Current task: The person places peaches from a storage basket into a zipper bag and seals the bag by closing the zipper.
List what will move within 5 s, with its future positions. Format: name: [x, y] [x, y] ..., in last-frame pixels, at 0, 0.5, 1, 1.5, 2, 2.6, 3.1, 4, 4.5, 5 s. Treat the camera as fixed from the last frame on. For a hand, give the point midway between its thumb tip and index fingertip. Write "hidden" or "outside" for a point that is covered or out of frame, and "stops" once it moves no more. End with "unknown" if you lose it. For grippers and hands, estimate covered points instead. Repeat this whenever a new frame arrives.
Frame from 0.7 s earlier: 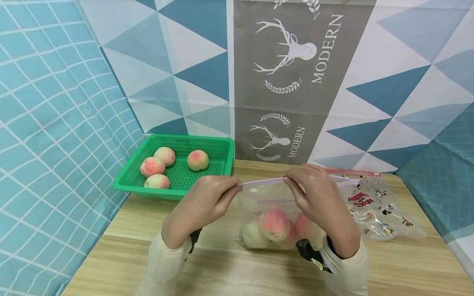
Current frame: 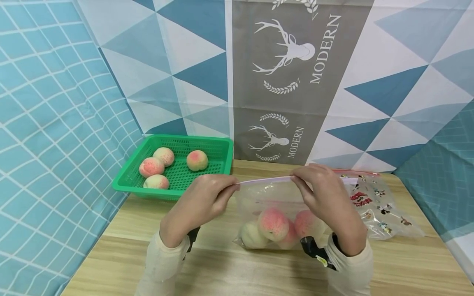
clear purple-zipper bag of peaches: [283, 215] [284, 215] [284, 214] [286, 213] [286, 213] [287, 214] [283, 202] [266, 157] [265, 160] [265, 160]
cartoon-printed red-zipper bag: [372, 208] [372, 208] [372, 208] [372, 208] [372, 208] [372, 208] [372, 208] [372, 208] [372, 208] [382, 223]
left hand: [234, 192] [233, 190] [233, 189] [233, 187] [232, 187] [234, 187] [224, 175] [224, 126] [231, 133] [237, 169]
right hand: [288, 178] [296, 179] [304, 177] [318, 174] [331, 174] [343, 176] [334, 166] [321, 137] [330, 193] [324, 204]

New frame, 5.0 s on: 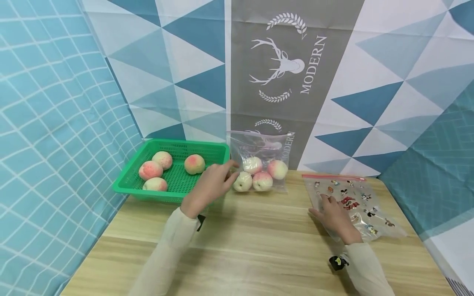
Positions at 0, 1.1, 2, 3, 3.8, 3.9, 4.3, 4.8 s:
cartoon-printed red-zipper bag: [353, 206] [365, 249] [340, 267] [320, 260] [292, 266] [281, 256] [260, 242] [261, 250]
left hand: [235, 171] [250, 202] [251, 200] [258, 217] [247, 231] [239, 227] [225, 222] [240, 225]
right hand: [314, 204] [324, 239] [300, 249] [280, 247] [267, 231] [275, 228] [291, 219] [283, 221]

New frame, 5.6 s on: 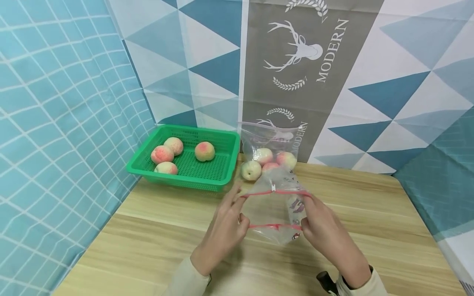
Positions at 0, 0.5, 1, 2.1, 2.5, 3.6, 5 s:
cartoon-printed red-zipper bag: [276, 208] [279, 204] [291, 210] [290, 213] [289, 213] [287, 212] [290, 209]
left hand: [243, 208] [241, 206] [259, 203] [259, 191] [244, 183] [217, 162] [207, 150]
right hand: [303, 207] [308, 205] [309, 204] [292, 195] [293, 195] [284, 194] [289, 192]

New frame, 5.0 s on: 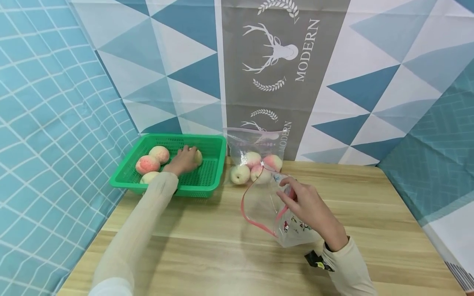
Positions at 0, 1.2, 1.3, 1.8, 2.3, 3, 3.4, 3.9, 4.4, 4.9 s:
pink and yellow peach: [193, 158] [197, 168] [198, 166] [201, 162] [201, 164] [197, 166] [195, 170] [195, 167] stops
left hand: [193, 156] [195, 163] [196, 162] [199, 158] [198, 160] [192, 164] stops

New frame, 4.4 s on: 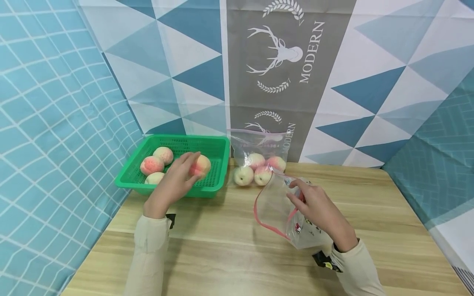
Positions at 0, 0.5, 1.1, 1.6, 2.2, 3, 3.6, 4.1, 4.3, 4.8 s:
cartoon-printed red-zipper bag: [287, 212] [286, 212] [286, 211] [286, 211] [285, 212] [282, 216] [281, 221] [281, 221] [282, 219] [281, 217]
pink and yellow peach: [200, 166] [201, 165] [205, 165] [212, 166] [221, 171] [247, 189] [263, 210] [259, 212] stops

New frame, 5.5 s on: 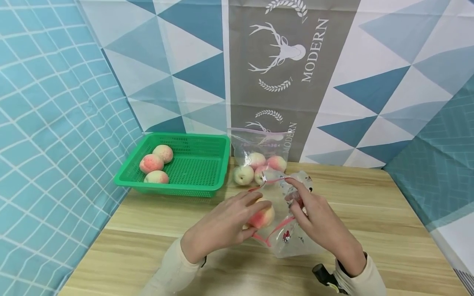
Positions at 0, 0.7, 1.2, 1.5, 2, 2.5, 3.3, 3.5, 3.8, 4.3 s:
cartoon-printed red-zipper bag: [284, 217] [280, 212] [281, 210] [278, 209] [272, 210] [269, 209] [273, 205] [276, 203] [294, 201] [300, 202]
pink and yellow peach: [261, 214] [281, 212] [281, 212] [281, 212] [281, 212] [281, 212] [281, 212] [280, 209] [295, 215] [304, 214]
left hand: [259, 219] [255, 213] [254, 206] [250, 200] [241, 196] [217, 181] [191, 170] [182, 167] [181, 166] [166, 165]
right hand: [284, 192] [288, 188] [292, 185] [285, 186] [274, 190] [270, 200] [282, 199] [287, 195] [306, 188] [308, 186]

